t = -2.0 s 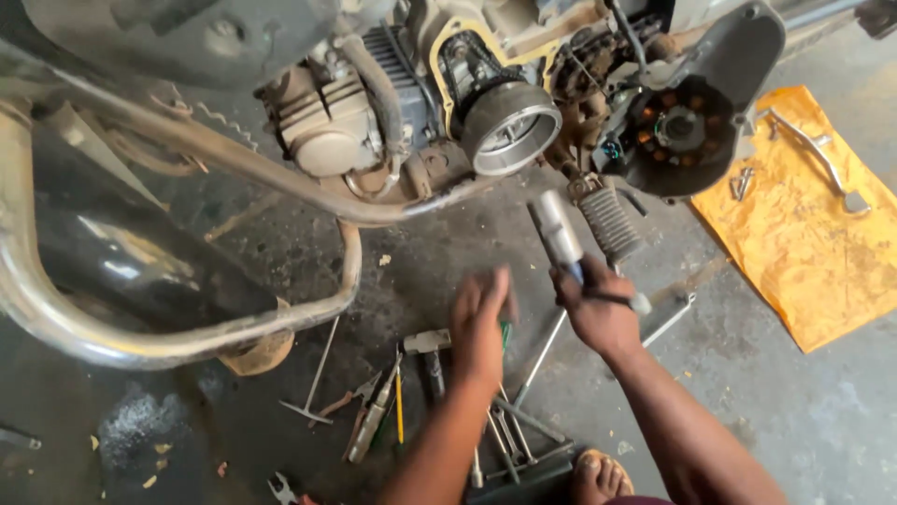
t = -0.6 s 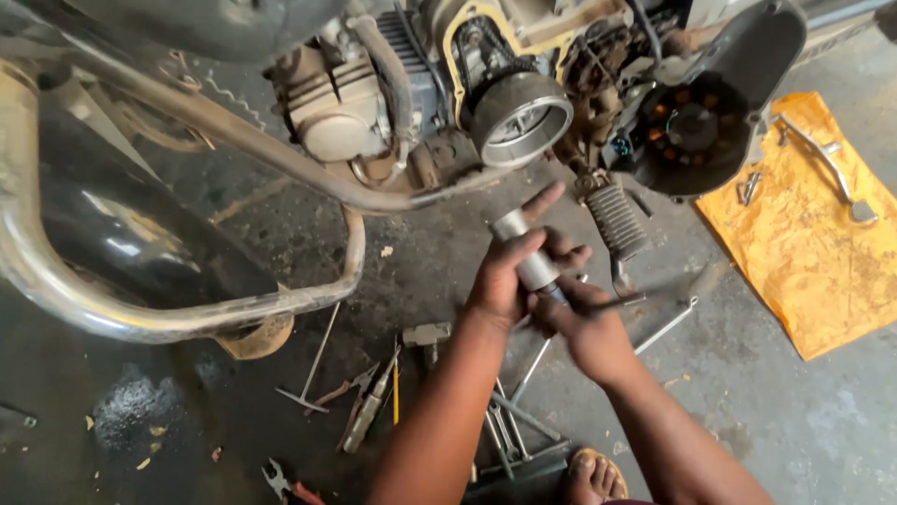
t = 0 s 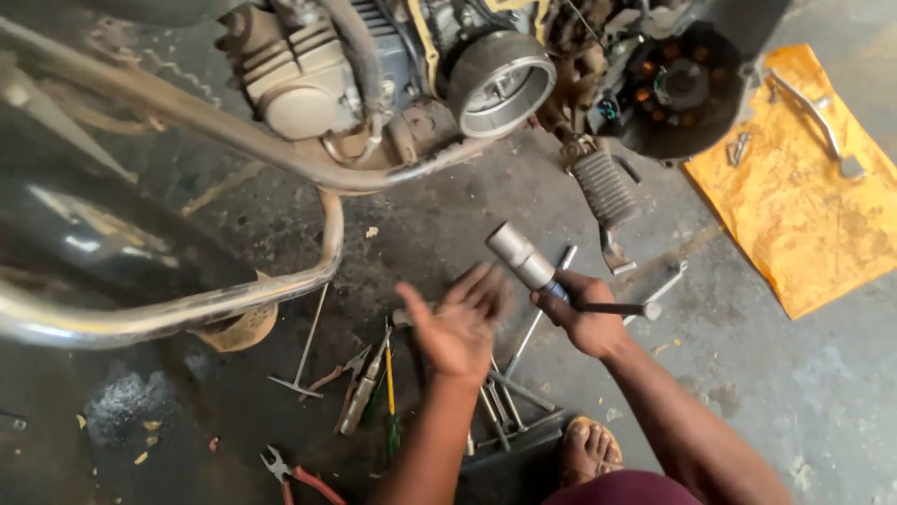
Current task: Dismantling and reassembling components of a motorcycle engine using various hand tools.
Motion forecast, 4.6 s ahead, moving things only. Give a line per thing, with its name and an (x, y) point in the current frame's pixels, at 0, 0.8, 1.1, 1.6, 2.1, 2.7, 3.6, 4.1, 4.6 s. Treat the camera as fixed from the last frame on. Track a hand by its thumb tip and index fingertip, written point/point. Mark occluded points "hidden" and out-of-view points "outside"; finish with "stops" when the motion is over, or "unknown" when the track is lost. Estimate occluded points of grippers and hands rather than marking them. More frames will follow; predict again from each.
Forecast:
silver cylindrical flywheel puller body: (520, 255) (506, 284) (512, 271) (522, 267) (550, 295) (532, 279) (541, 285) (558, 155) (519, 120)
blue threaded puller bolt: (558, 292) (556, 311) (562, 297) (575, 298) (587, 331) (576, 315) (586, 355) stops
long steel rod with a head: (617, 309) (596, 351) (614, 331) (635, 340) (641, 391) (609, 373) (576, 405) stops
left hand: (408, 279)/(486, 255) (412, 305)/(467, 300) (411, 296)/(497, 263) (418, 309)/(470, 312) (552, 315)/(529, 269) (489, 289)/(509, 266) (556, 300)/(548, 257) (522, 180)/(531, 165) (498, 133)/(510, 131)
right hand: (534, 302)/(541, 300) (537, 320)/(543, 309) (543, 317)/(545, 303) (553, 310)/(561, 307) (559, 335)/(563, 320) (562, 326)/(569, 317) (586, 348)/(585, 300) (544, 193)/(593, 161) (509, 159)/(549, 126)

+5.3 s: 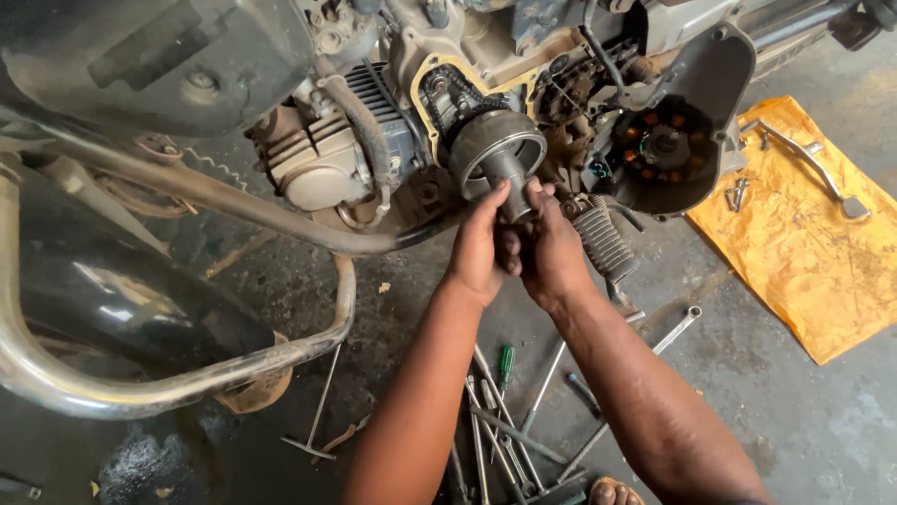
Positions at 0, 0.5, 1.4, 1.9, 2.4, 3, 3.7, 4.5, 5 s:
silver cylindrical flywheel puller body: (509, 184) (512, 180) (504, 182) (497, 177) (493, 175) (489, 168) (492, 159) (500, 163) (504, 165)
left hand: (498, 184)/(517, 201) (492, 176)/(517, 200) (478, 175)/(502, 187) (471, 184)/(503, 192) (468, 184)/(490, 206) (435, 136)/(464, 154) (460, 134)/(477, 150) (468, 134)/(475, 151) (453, 140)/(479, 151)
right hand: (540, 185)/(515, 208) (523, 208)/(527, 177) (493, 214)/(525, 175) (524, 179)/(512, 191) (512, 182)/(504, 209) (488, 176)/(513, 169) (483, 187)/(504, 167) (480, 187)/(504, 183) (486, 194)/(520, 174)

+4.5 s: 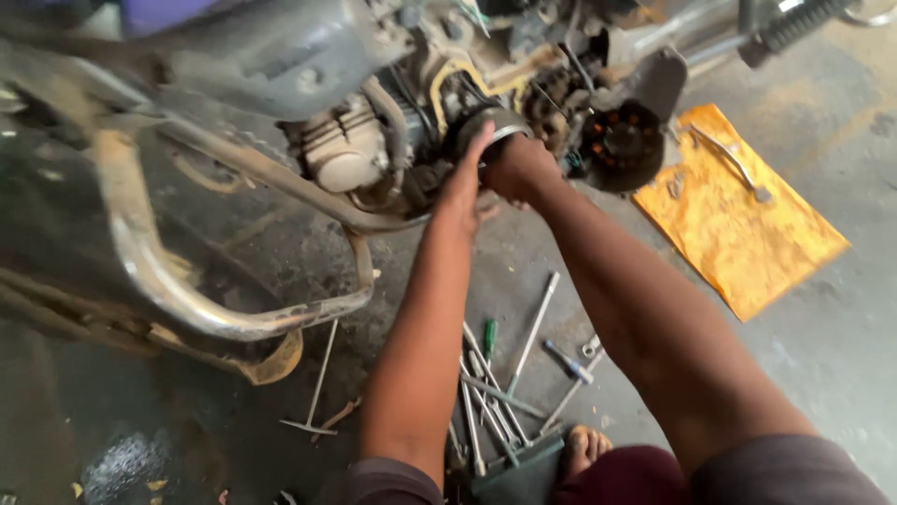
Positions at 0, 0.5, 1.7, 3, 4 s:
silver cylindrical flywheel puller body: (507, 155) (510, 158) (502, 176) (503, 159) (513, 160)
left hand: (488, 128)/(482, 146) (480, 132)/(489, 145) (472, 123)/(487, 148) (469, 170)/(476, 175) (492, 157)/(520, 155)
right hand: (490, 176)/(509, 173) (494, 182)/(523, 165) (475, 160)/(476, 167) (495, 181)/(514, 132) (509, 194)/(534, 160)

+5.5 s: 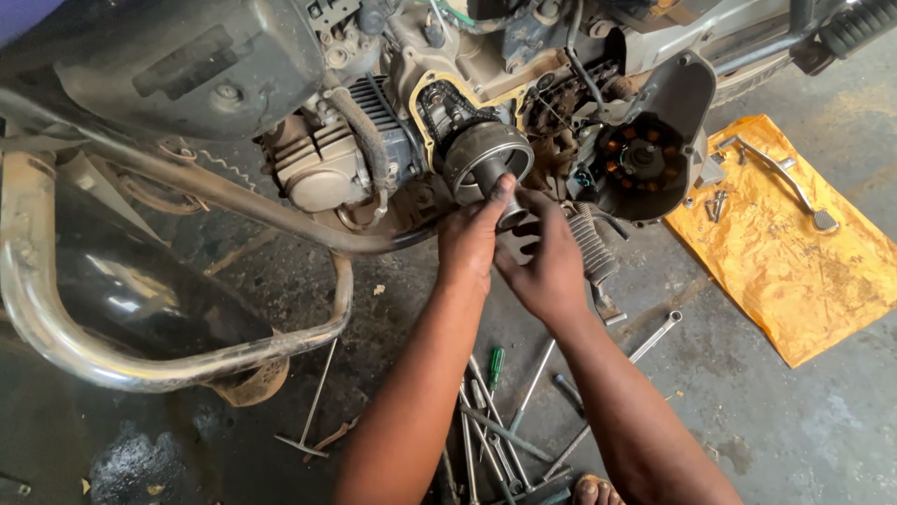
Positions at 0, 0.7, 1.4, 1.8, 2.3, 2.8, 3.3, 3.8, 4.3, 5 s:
silver cylindrical flywheel puller body: (498, 189) (491, 181) (495, 174) (506, 203) (516, 196) hidden hidden hidden hidden hidden
T-handle socket wrench with grey-green handle: (533, 384) (533, 384) (533, 384) (533, 384) (533, 384) (533, 384) (533, 384) (544, 343) (606, 347) (620, 342)
left hand: (501, 182)/(510, 195) (501, 185)/(505, 189) (476, 154)/(488, 172) (476, 147)/(494, 176) (501, 151)/(497, 157) (472, 428)/(460, 428) outside (487, 415)/(478, 411) (488, 398)/(473, 402) outside
right hand: (504, 228)/(527, 203) (492, 231)/(520, 189) (478, 200)/(505, 192) (475, 193)/(481, 198) (495, 196)/(503, 206) (623, 338)/(582, 359) (614, 391)/(616, 386) (529, 393)/(543, 380) (573, 375)/(578, 354) (551, 361)/(555, 345)

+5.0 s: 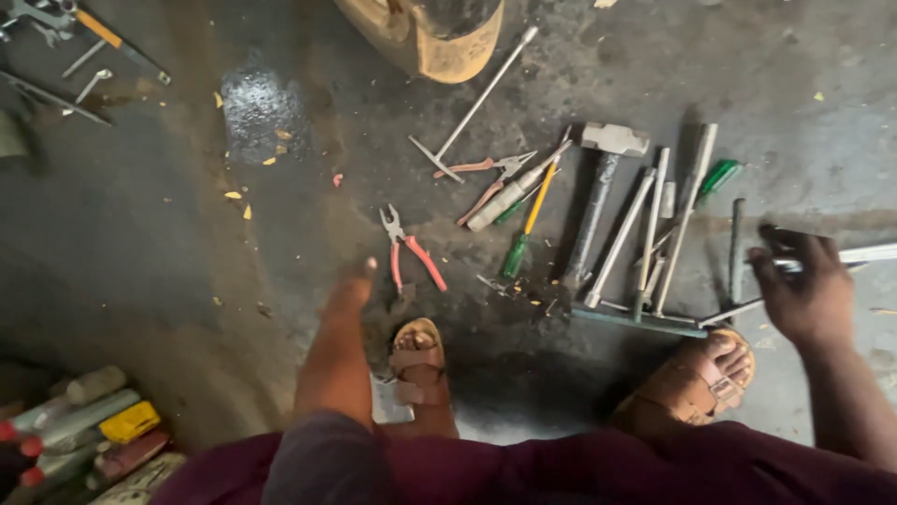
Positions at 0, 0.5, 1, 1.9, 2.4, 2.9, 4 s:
T-handle socket wrench with grey-green handle: (841, 258) (841, 258) (841, 258) (841, 258) outside outside outside
dirty grey rag: hidden (437, 243) (762, 268) outside stops
left hand: (354, 248)/(342, 261) (419, 247)/(423, 244) (741, 227)/(763, 225) (628, 241)/(615, 245) (642, 245)/(618, 240) (636, 268)/(622, 260) (643, 243)/(627, 236)
right hand: (755, 254)/(770, 239) (757, 254)/(775, 222) (713, 300)/(708, 273) (779, 331)/(798, 312) (730, 312)/(754, 278) (740, 308)/(757, 282) (719, 308)/(721, 290)

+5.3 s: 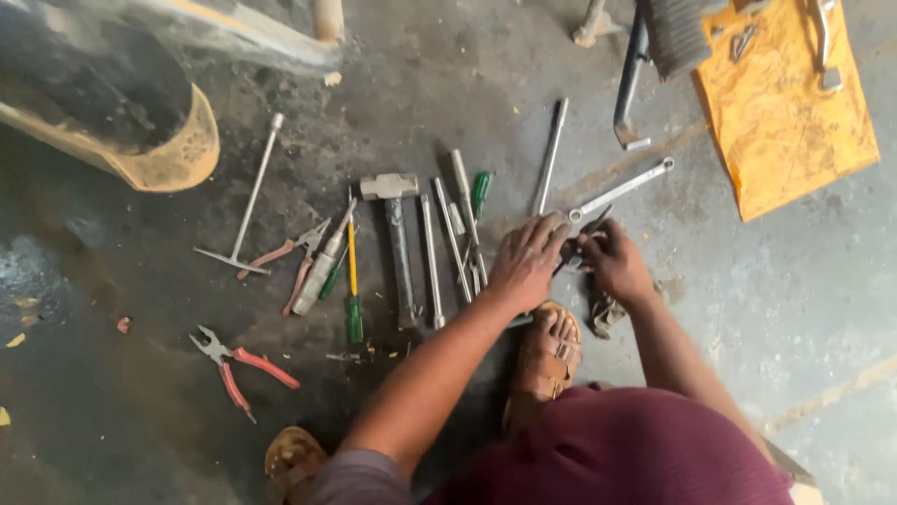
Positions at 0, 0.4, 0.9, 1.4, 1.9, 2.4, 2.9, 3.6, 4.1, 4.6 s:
blue threaded puller bolt: (575, 252) (564, 178) (795, 30) outside outside outside outside outside outside outside
long steel rod with a head: (589, 236) (652, 178) hidden outside (599, 194) (718, 236) stops
left hand: (547, 258)/(558, 223) (551, 193)/(559, 204) (665, 136)/(632, 153) (675, 97)/(661, 106) (633, 114)/(630, 125) outside/(638, 2) outside outside outside outside
right hand: (582, 235)/(586, 234) (589, 213)/(593, 199) outside (658, 154)/(686, 97) (533, 234)/(531, 223) (616, 155)/(661, 112) outside outside outside (624, 13)/(662, 3)

